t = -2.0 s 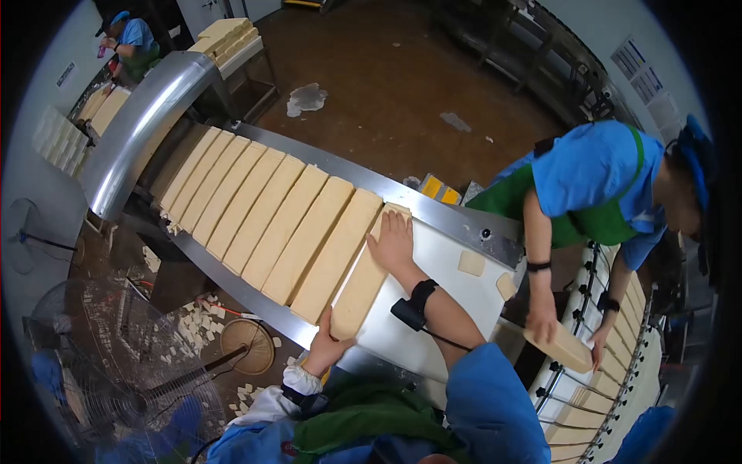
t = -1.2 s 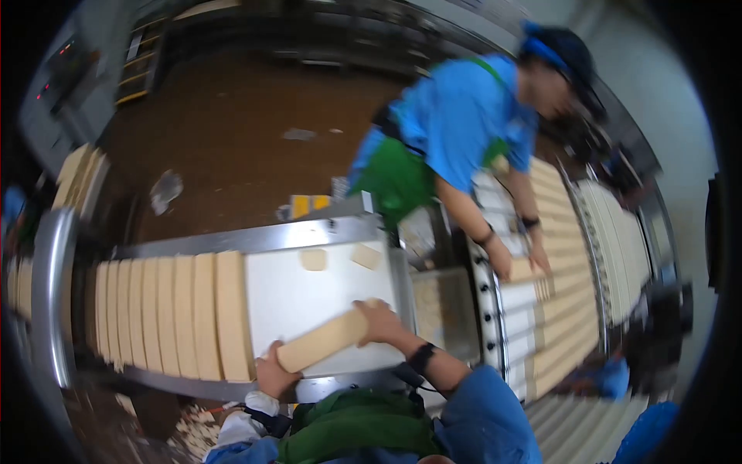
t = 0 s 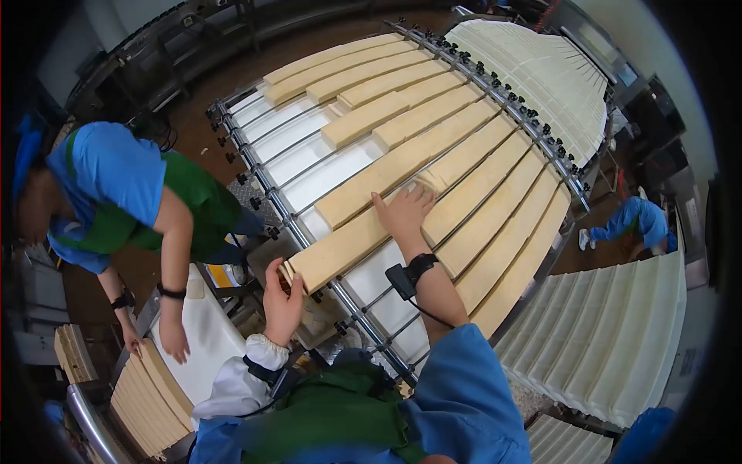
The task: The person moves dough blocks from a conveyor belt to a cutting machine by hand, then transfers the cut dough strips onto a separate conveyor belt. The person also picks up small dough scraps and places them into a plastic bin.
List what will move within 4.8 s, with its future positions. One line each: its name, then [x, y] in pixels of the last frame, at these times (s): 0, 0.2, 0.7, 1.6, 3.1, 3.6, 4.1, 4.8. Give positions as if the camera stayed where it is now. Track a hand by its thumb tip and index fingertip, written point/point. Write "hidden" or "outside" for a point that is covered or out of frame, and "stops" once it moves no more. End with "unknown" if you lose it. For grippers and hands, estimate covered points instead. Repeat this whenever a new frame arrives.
long dough block: [357, 238] [365, 232] [372, 228] [375, 224] [356, 229] [305, 274] hidden hidden
long dough block: [146, 399] [146, 399] [146, 399] [146, 399] [146, 399] [146, 399] [146, 399] [168, 388]
small dough scrap: [288, 273] [296, 267] [303, 264] [306, 263] [260, 264] hidden hidden hidden
left hand: [296, 276]/[281, 259] [305, 270]/[291, 253] [310, 266]/[298, 250] [311, 265]/[300, 250] [260, 267]/[234, 254] [189, 396]/[184, 395] [169, 426]/[167, 425] [195, 423]/[182, 419]
right hand: [377, 195]/[412, 189] [393, 190]/[423, 184] [402, 193]/[430, 187] [434, 191]/[435, 192] [327, 257]/[330, 215] [254, 296]/[236, 270] [171, 421]/[159, 417] [150, 362]/[140, 344]

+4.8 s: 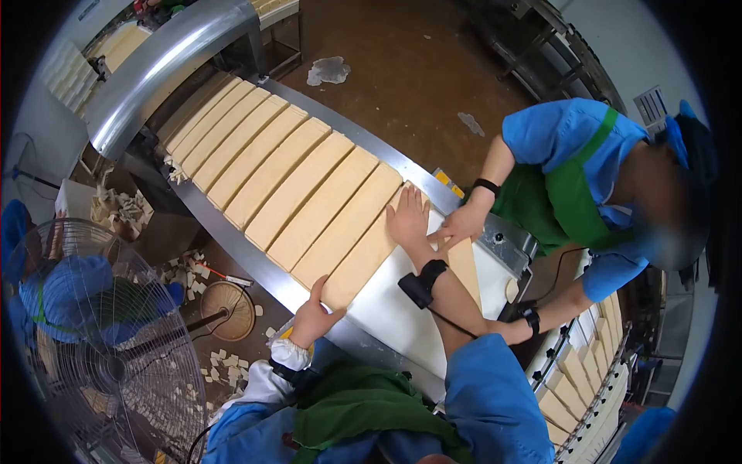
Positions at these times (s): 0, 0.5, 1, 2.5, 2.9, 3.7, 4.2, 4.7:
long dough block: [369, 249] [387, 262] [435, 317] [542, 429] stops
small dough scrap: hidden hidden hidden [523, 409] [525, 374] hidden hidden hidden
short dough chunk: hidden hidden hidden [532, 420] outside [536, 455] hidden hidden
left hand: [343, 313]/[324, 276] [363, 312]/[345, 276] [379, 321]/[386, 288] [520, 412]/[531, 401] [516, 377]/[524, 362] [614, 414]/[622, 399] unknown
right hand: [389, 207]/[408, 188] [413, 213]/[433, 204] [449, 336]/[470, 307] [527, 419]/[539, 419] outside [512, 459]/[536, 459] [517, 417]/[539, 411] unknown

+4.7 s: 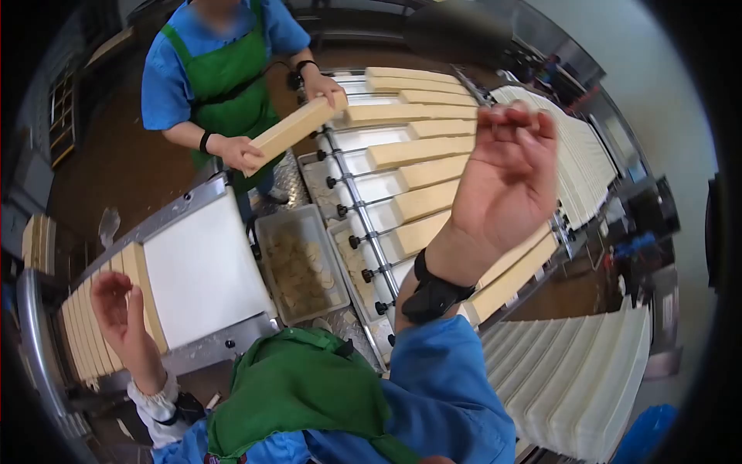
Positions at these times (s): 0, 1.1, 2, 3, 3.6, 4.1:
long dough block: [141, 296] [141, 296] [156, 300] [195, 294] [390, 285] [435, 269]
left hand: [134, 292]/[113, 270] [135, 305]/[121, 296] [184, 350]/[162, 345] [187, 340]/[166, 313] [351, 327]/[343, 291] [400, 306]/[390, 278]
right hand: [524, 140]/[538, 105] outside [142, 267]/[137, 246] [213, 282]/[213, 254] [434, 280]/[434, 251] [455, 236]/[472, 243]

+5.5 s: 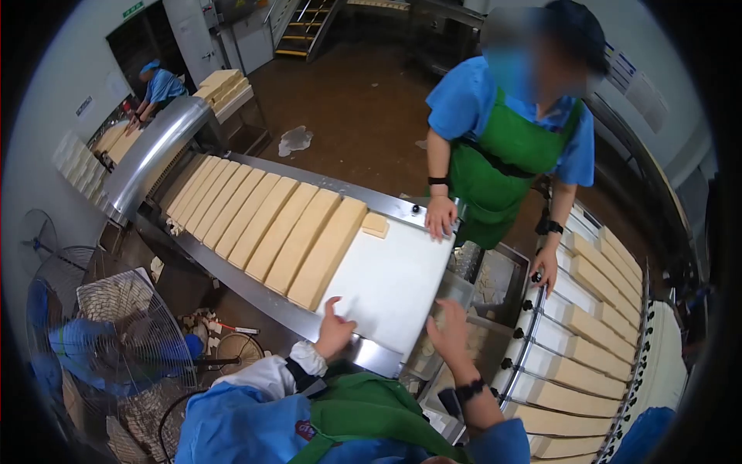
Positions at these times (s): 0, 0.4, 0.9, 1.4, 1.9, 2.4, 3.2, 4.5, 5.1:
long dough block: [328, 253] [329, 261] [339, 264] [372, 297] [526, 322] [560, 331] [578, 340] hidden hidden
long dough block: [282, 231] [282, 231] [282, 231] [282, 231] [282, 231] [282, 231] [282, 231] [313, 245] [310, 247]
small dough scrap: hidden hidden hidden hidden hidden [535, 305] [516, 314] hidden hidden
left hand: [352, 324]/[337, 298] [314, 312]/[301, 286] [319, 306]/[313, 288] [332, 310]/[332, 278] [494, 323]/[504, 291] [543, 320]/[539, 292] [509, 309]/[515, 279] [303, 300]/[284, 279] [306, 302]/[298, 281]
right hand: [431, 321]/[440, 302] [336, 225]/[348, 203] [348, 224]/[368, 211] [403, 304]/[416, 282] [547, 349]/[563, 324] [559, 342]/[568, 335] [542, 358]/[572, 353] [325, 234]/[338, 212] [340, 218]/[355, 201]

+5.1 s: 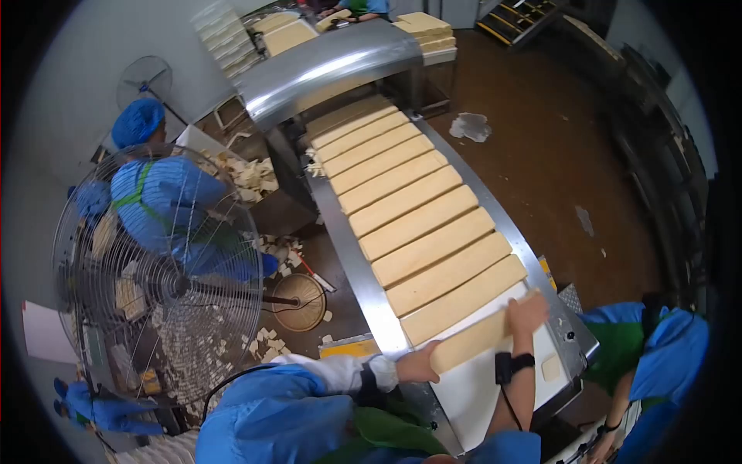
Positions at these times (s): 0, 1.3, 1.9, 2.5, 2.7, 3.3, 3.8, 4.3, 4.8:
long dough block: [480, 338] outside outside hidden hidden hidden hidden hidden hidden
long dough block: [448, 274] [448, 274] [448, 274] [448, 274] [448, 274] [448, 274] [478, 321] [487, 343] [495, 408]
left hand: [436, 382]/[438, 345] outside outside outside outside [434, 386]/[433, 359] [429, 363]/[426, 326] [436, 373]/[437, 337] [439, 382]/[462, 355]
right hand: [512, 302]/[536, 295] outside outside outside outside [517, 402]/[531, 390] [499, 291]/[520, 281] [518, 310]/[538, 312] [489, 417]/[512, 404]

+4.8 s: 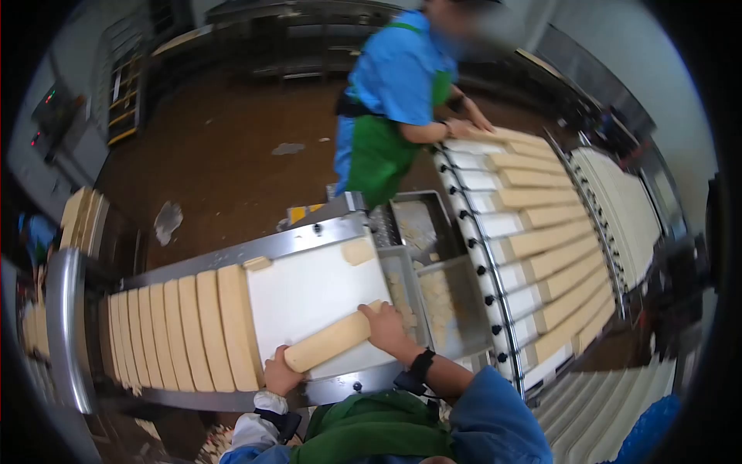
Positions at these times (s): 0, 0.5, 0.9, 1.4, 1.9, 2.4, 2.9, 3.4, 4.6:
long dough block: [332, 340] [556, 359] [573, 368] [601, 348] [601, 331] [593, 342] hidden hidden hidden
long dough block: [213, 331] [213, 331] [213, 331] [213, 331] [213, 331] [213, 331] [240, 335] [244, 334] [516, 295]
small dough scrap: hidden hidden hidden [535, 379] [525, 343] hidden hidden hidden hidden
left hand: [308, 375]/[288, 348] [501, 400]/[503, 366] [532, 408]/[527, 387] [534, 384]/[535, 367] [517, 351]/[512, 326] [329, 378]/[307, 371] [272, 383]/[242, 374] [272, 376]/[245, 368] [479, 325]/[472, 294]
right hand: [369, 331]/[361, 306] [557, 364]/[564, 342] [562, 367]/[562, 349] [546, 383]/[551, 368] [537, 375]/[542, 358] [412, 383]/[397, 373] [229, 302]/[222, 278] [228, 293]/[232, 270] [534, 297]/[536, 275]

